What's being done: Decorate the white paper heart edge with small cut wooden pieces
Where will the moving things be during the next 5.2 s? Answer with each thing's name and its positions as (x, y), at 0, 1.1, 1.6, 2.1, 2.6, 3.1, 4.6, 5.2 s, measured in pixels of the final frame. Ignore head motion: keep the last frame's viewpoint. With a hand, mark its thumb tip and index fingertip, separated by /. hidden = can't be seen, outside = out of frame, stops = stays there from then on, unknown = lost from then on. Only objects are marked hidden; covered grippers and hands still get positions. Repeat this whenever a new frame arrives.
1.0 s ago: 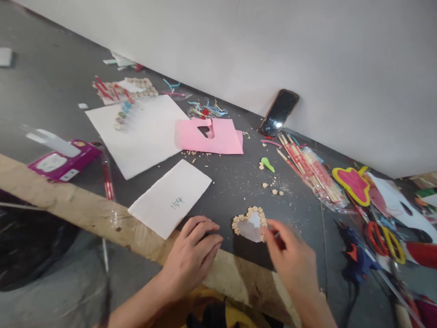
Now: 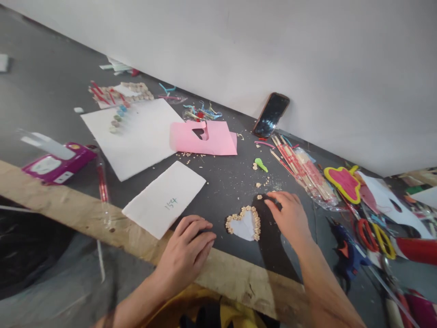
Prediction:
small round wooden slice: (259, 197) (235, 234) stops
small round wooden slice: (258, 185) (258, 185) (258, 185) (258, 185) (264, 192) (242, 239) (239, 237) (239, 238)
right hand: (269, 200)/(268, 195) (241, 236)/(237, 232) (238, 238)/(236, 231) (275, 195)/(272, 190) (267, 196)/(263, 191) (247, 241)/(243, 236) (243, 241)/(242, 234) (252, 169)/(257, 170)

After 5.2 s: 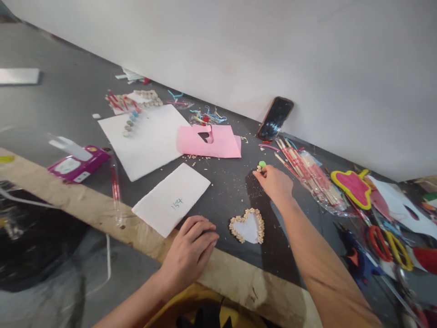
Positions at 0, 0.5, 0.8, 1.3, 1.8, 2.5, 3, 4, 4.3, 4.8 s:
small round wooden slice: (259, 169) (267, 212) (249, 243) stops
small round wooden slice: (278, 196) (278, 196) (278, 196) (278, 196) (278, 196) (277, 195) (254, 248) (251, 245) stops
right hand: (256, 172)/(261, 173) (271, 216)/(269, 211) (254, 245)/(251, 241) (250, 244)/(247, 239) (251, 245)/(249, 237) (279, 196)/(277, 196) (259, 250)/(254, 244) (283, 220)/(278, 212) (268, 175)/(265, 172) (266, 174)/(263, 172)

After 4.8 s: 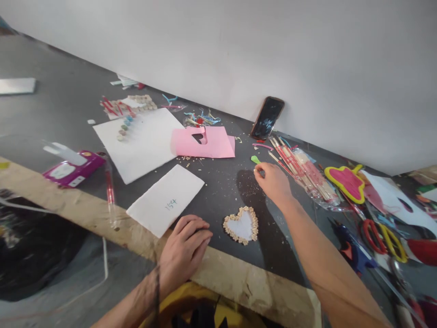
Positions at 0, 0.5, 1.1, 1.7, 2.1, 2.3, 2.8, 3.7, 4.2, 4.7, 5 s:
small round wooden slice: (256, 168) (258, 252) (256, 248) (252, 244) stops
right hand: (259, 172)/(256, 171) (263, 254)/(258, 250) (260, 252)/(258, 248) (255, 248)/(254, 245) (257, 250)/(257, 247) (256, 248)/(256, 247) stops

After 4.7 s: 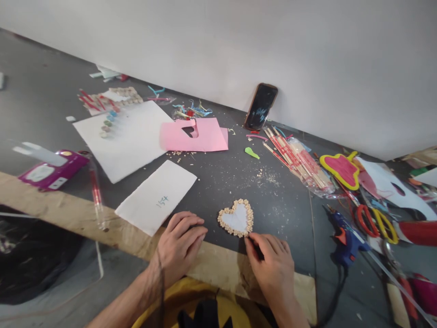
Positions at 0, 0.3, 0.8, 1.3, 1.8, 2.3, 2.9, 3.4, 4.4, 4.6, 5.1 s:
left hand: (201, 231)/(208, 231) (201, 231)/(208, 231) (201, 231)/(209, 231) (204, 231)/(212, 229) (202, 231)/(210, 230) (201, 232)/(209, 232) (201, 232)/(209, 232) (201, 232)/(209, 232) (201, 232)/(209, 230) (202, 232)/(209, 228) (210, 225)/(214, 209)
right hand: (251, 239)/(250, 237) (249, 239)/(250, 237) (253, 242)/(252, 240) (255, 242)/(252, 240) (254, 240)/(252, 239) (251, 236)/(250, 236) (251, 236)/(250, 237) (251, 237)/(251, 237) (251, 241)/(252, 238) (260, 242)/(259, 233) (285, 243)/(285, 226)

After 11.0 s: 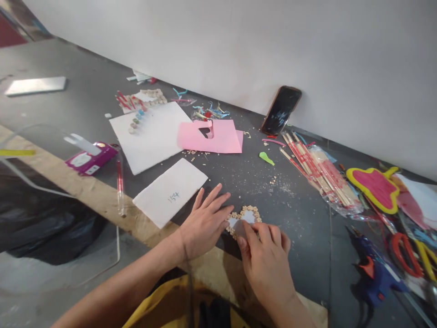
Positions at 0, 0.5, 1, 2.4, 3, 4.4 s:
left hand: (226, 218)/(233, 209) (227, 212)/(235, 212) (232, 213)/(236, 212) (227, 207)/(235, 205) (231, 211)/(235, 211) (232, 212)/(236, 213)
right hand: (242, 237)/(241, 223) (241, 235)/(239, 221) (240, 236)/(239, 222) (248, 216)/(241, 211) (242, 215)/(239, 213) (242, 215)/(239, 211)

